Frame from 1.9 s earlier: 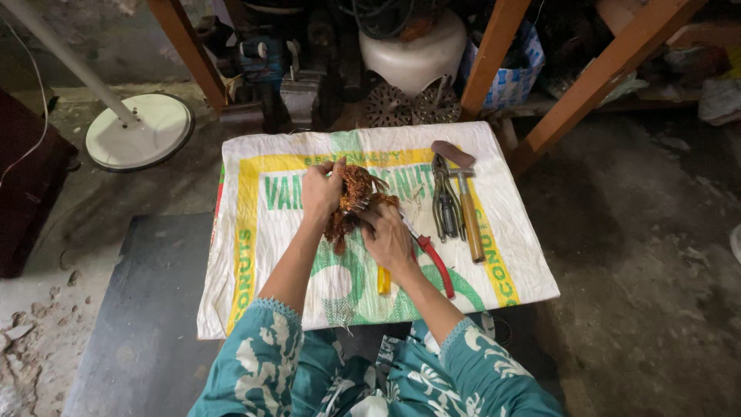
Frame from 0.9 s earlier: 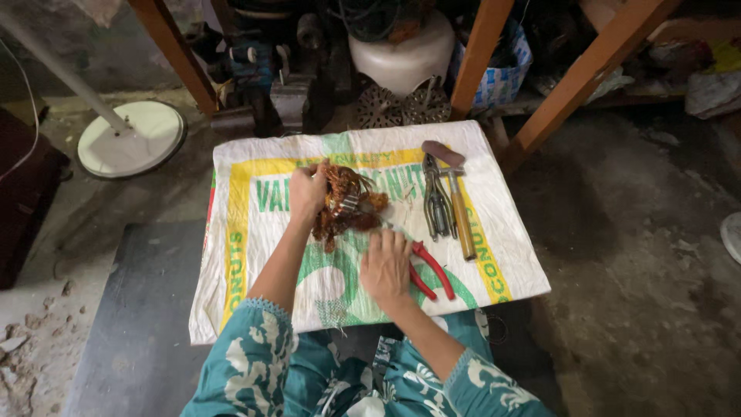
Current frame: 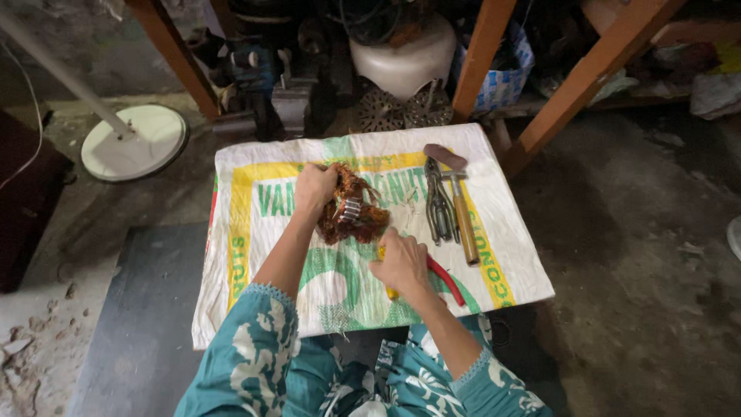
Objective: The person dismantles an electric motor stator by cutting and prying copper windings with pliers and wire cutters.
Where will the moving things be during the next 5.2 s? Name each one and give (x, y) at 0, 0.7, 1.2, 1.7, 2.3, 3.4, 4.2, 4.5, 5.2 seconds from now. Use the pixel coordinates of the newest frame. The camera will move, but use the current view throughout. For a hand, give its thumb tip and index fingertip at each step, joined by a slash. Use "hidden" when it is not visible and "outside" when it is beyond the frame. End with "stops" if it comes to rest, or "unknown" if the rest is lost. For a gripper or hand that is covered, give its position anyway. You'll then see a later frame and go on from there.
red-handled cutting pliers: (430, 265) (402, 260) (386, 239) (387, 221) stops
right hand: (372, 263)/(385, 243) (402, 283)/(422, 256) (400, 260)/(409, 248) (409, 237)/(408, 228) (401, 237)/(405, 223) (409, 246)/(401, 237) (407, 239)/(406, 226) (404, 238)/(405, 225) (402, 235)/(405, 225)

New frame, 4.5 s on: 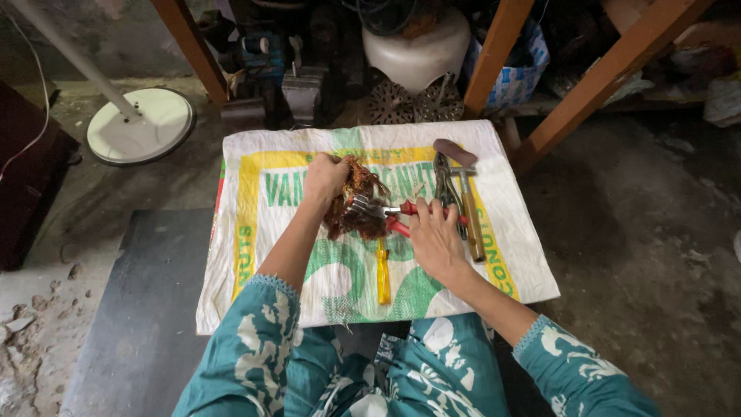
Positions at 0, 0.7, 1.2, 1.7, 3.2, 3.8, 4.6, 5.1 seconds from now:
right hand: (417, 233)/(418, 220) (415, 229)/(418, 220) (415, 228)/(418, 219) (413, 230)/(415, 223) (416, 235)/(419, 225) (415, 232)/(418, 224) (420, 246)/(418, 240) (425, 244)/(411, 246)

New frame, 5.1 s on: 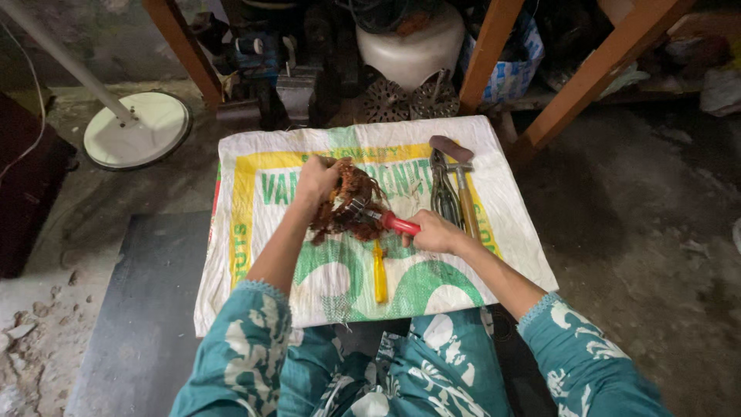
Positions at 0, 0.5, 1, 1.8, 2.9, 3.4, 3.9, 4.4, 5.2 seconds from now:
right hand: (423, 242)/(410, 244) (414, 240)/(407, 231) (417, 245)/(414, 235) (412, 238)/(415, 230) (415, 258)/(407, 251) (409, 254)/(398, 250) (406, 251)/(396, 251) (402, 249)/(399, 247) (413, 257)/(416, 245)

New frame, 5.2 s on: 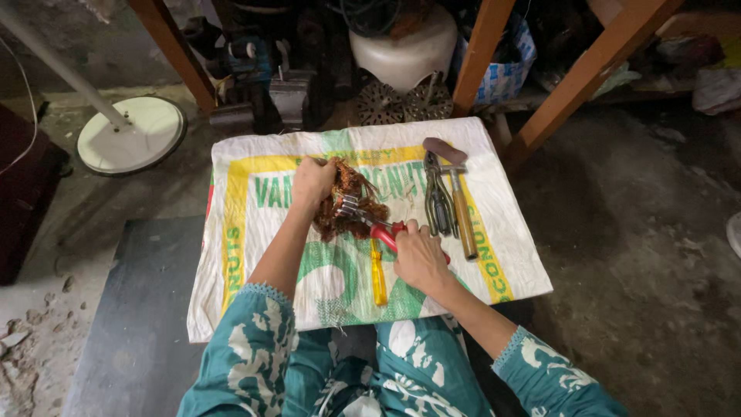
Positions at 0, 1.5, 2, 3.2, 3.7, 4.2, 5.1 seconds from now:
motor stator with copper windings: (347, 203) (337, 207) (327, 208) (348, 206) (331, 209) (332, 205) (348, 207)
red-handled cutting pliers: (387, 234) (387, 234) (390, 232) (383, 237) (386, 237) (407, 232) (418, 236)
left hand: (335, 159)/(327, 168) (334, 164)/(335, 172) (316, 172)/(325, 167) (338, 161)/(328, 170) (320, 170)/(327, 168) (310, 169)/(319, 166) (330, 164)/(317, 171)
right hand: (404, 258)/(407, 247) (403, 245)/(403, 247) (403, 250)/(402, 252) (400, 256)/(399, 247) (402, 250)/(403, 251) (417, 252)/(409, 247) (426, 245)/(405, 240)

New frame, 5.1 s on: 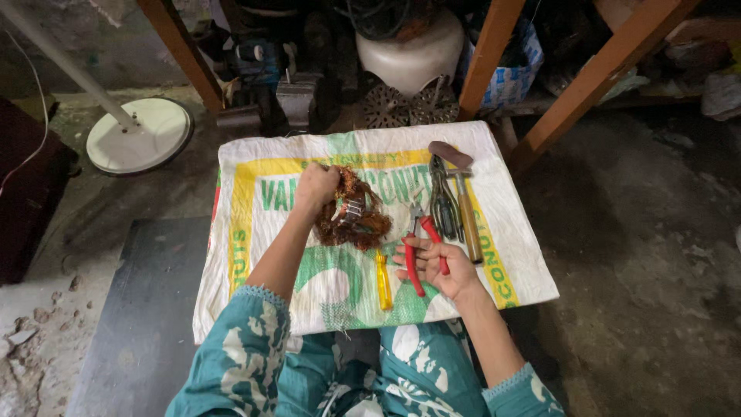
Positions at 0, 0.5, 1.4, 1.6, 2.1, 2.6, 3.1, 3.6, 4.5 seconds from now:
red-handled cutting pliers: (421, 240) (394, 237) (391, 239) (390, 237) (392, 230) (402, 233) (423, 239) stops
right hand: (429, 249)/(408, 243) (411, 264)/(410, 249) (404, 264)/(405, 252) (404, 260)/(405, 250) (408, 243)/(410, 232) (421, 254)/(418, 244) (369, 234)/(368, 216) (370, 237)/(369, 213) (367, 238)/(368, 219)

